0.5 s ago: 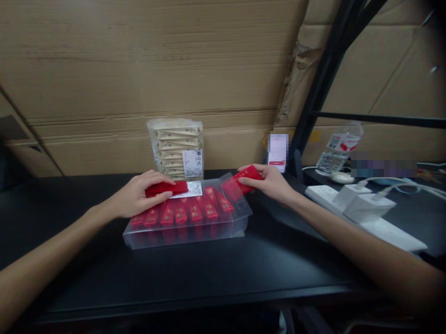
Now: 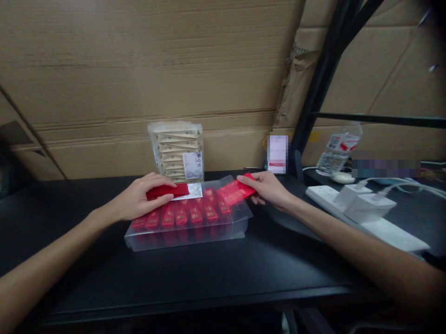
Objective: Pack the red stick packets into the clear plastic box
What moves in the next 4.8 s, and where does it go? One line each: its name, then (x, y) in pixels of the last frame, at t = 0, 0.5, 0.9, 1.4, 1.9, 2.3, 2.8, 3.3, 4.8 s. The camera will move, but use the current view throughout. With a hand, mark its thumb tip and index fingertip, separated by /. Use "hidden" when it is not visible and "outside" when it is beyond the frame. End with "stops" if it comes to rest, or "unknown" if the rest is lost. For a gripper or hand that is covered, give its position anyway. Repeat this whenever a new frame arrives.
red stick packet: (168, 191) (173, 192) (173, 191) (179, 187) (203, 202) (242, 179) (254, 174) (244, 196) (247, 211)
left hand: (170, 198)/(178, 188) (171, 203)/(183, 183) (166, 198)/(180, 181) (174, 203)/(179, 176) (184, 216)/(190, 186) (167, 187)/(171, 185) (168, 190)/(174, 189) stops
right hand: (237, 179)/(242, 192) (237, 194)/(230, 187) (235, 219)/(219, 204) (243, 184)/(237, 182) (224, 223)/(209, 199) (253, 160)/(250, 168) (261, 157)/(263, 164) (242, 181)/(241, 187) (235, 204)/(231, 200)

